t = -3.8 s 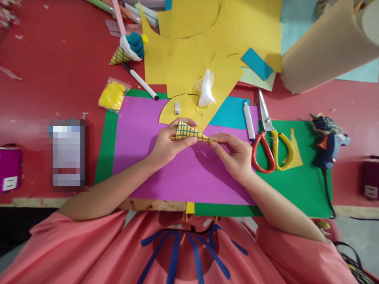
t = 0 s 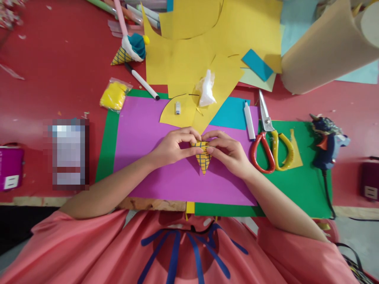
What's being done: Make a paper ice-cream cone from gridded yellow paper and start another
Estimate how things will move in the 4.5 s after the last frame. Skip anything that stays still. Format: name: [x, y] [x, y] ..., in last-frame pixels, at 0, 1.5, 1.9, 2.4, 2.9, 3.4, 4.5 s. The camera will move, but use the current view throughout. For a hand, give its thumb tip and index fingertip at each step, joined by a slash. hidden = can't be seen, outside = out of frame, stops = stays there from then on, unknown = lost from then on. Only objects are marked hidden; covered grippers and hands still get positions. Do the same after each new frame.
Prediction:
gridded yellow paper cone: [203, 155] [209, 138] [214, 141] [208, 150] [212, 146] [214, 144] [219, 142]
left hand: [205, 151]/[194, 152] [204, 152]/[210, 124] [205, 155]/[215, 129] [205, 163]/[214, 139] [201, 151]/[207, 139] [198, 148]/[206, 140] [199, 148]/[205, 141]
right hand: [207, 149]/[203, 151] [207, 143]/[209, 154] [207, 146]/[202, 145] [208, 149]/[200, 158] [215, 138]/[200, 149] [214, 136]/[207, 160] [218, 138]/[202, 146]

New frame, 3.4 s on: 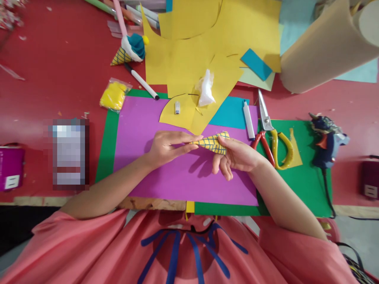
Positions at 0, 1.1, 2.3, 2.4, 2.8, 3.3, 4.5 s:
gridded yellow paper cone: [214, 144] [218, 141] [198, 153] [197, 149] [197, 151] [198, 153] [194, 139]
left hand: [197, 147]/[205, 139] [199, 147]/[204, 141] [208, 170]/[206, 160] [208, 170]/[209, 158] [210, 171]/[202, 157] [206, 167]/[199, 156] [194, 128]/[202, 143]
right hand: [214, 136]/[206, 159] [218, 137]/[201, 146] [201, 164]/[208, 159] [205, 159]/[208, 155] [200, 171]/[197, 164] [203, 168]/[197, 164] [270, 151]/[282, 131]

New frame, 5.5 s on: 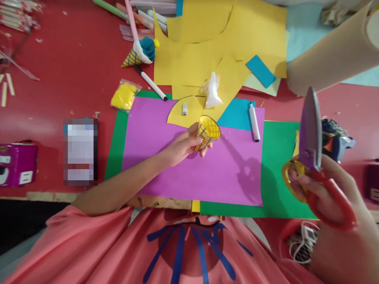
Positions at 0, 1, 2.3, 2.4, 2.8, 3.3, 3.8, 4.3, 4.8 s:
gridded yellow paper cone: [207, 133] [205, 135] [205, 136] [205, 136] [205, 136] [204, 136] [203, 136] [199, 134] [199, 134]
left hand: [205, 137]/[208, 135] [209, 145]/[204, 137] [209, 145]/[207, 142] [209, 146]/[207, 145] [211, 146]/[205, 147] [210, 146]/[204, 150] [211, 147]/[211, 145] [208, 144]/[214, 134] [208, 143]/[215, 134]

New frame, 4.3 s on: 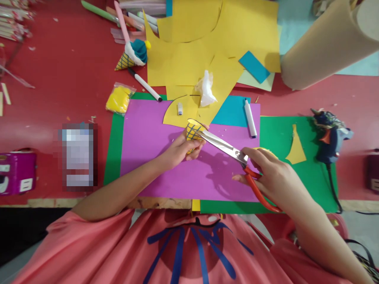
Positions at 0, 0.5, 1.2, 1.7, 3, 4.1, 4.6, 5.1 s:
gridded yellow paper cone: [194, 133] [195, 133] [195, 134] [195, 134] [194, 133] [192, 135] [193, 139] [200, 140]
red and yellow scissors: [246, 161] [244, 159] [242, 160] [239, 161] [242, 161] [290, 136] [288, 140] [288, 140]
left hand: [203, 142]/[209, 133] [204, 142]/[211, 132] [204, 141]/[206, 142] [203, 142]/[206, 133] [199, 133]/[200, 125] [190, 153]/[203, 142] [196, 160]/[197, 151] [212, 158]/[208, 153]
right hand: [234, 172]/[239, 152] [234, 169]/[238, 152] [233, 171]/[237, 153] [231, 170]/[234, 154] [231, 170]/[236, 154] [281, 146]/[294, 131] [247, 139]/[244, 140] [201, 146]/[197, 138]

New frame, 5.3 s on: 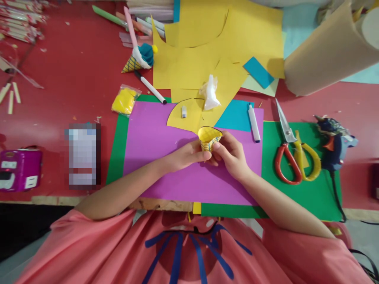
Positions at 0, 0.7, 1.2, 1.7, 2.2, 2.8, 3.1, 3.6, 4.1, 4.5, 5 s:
gridded yellow paper cone: [208, 140] [211, 141] [197, 134] [200, 139] [188, 133] [172, 136] stops
beige paper towel roll: [333, 50] [333, 50] [333, 50] [338, 49] [333, 81] [239, 157] [228, 148] [223, 154] [232, 158] [229, 156] [352, 92]
left hand: [214, 154]/[219, 152] [217, 155]/[220, 161] [207, 142]/[197, 116] [205, 145]/[204, 136] [197, 132]/[199, 120] [210, 149]/[220, 131] [208, 151]/[211, 126] [213, 157]/[205, 132] [200, 138]/[205, 150] [192, 138]/[204, 142] [211, 148]/[208, 151]
right hand: [213, 142]/[211, 140] [212, 149]/[207, 139] [260, 114]/[265, 97] [314, 73]/outside [358, 100]/[342, 88] [264, 149]/[229, 145] [246, 140]/[228, 130] [245, 143]/[223, 132] [250, 146]/[224, 135] [252, 139]/[223, 137] [378, 98]/outside

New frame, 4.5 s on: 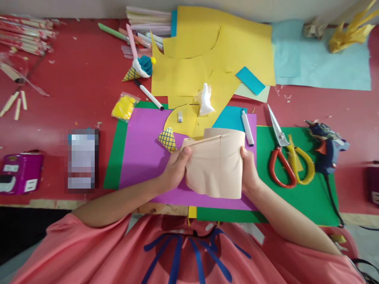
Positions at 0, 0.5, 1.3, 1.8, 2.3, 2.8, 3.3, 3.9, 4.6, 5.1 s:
gridded yellow paper cone: [168, 140] [168, 140] [168, 140] [168, 140] [168, 140] [168, 140] [168, 140] [189, 140] [197, 144] [204, 153]
beige paper towel roll: [222, 160] [330, 99] [330, 79] stops
beige paper towel sheet: [204, 167] [205, 163] [206, 159] [209, 147] [214, 148] [214, 148] [225, 146] [233, 149] [227, 150] [219, 157]
left hand: [186, 143]/[198, 146] [204, 152]/[202, 155] [202, 154]/[201, 146] [196, 142]/[187, 135] [202, 155]/[208, 154] [207, 167]/[218, 154] [179, 146]/[177, 126] [187, 148]/[196, 132] [199, 149]/[200, 133] [200, 154]/[204, 144]
right hand: [243, 143]/[217, 141] [355, 105]/[368, 93] [218, 158]/[217, 136] [222, 145]/[220, 139] [223, 149]/[221, 144] [211, 156]/[209, 138] [223, 146]/[226, 140] [229, 145]/[235, 144] [231, 141]/[229, 145] [211, 158]/[220, 155]

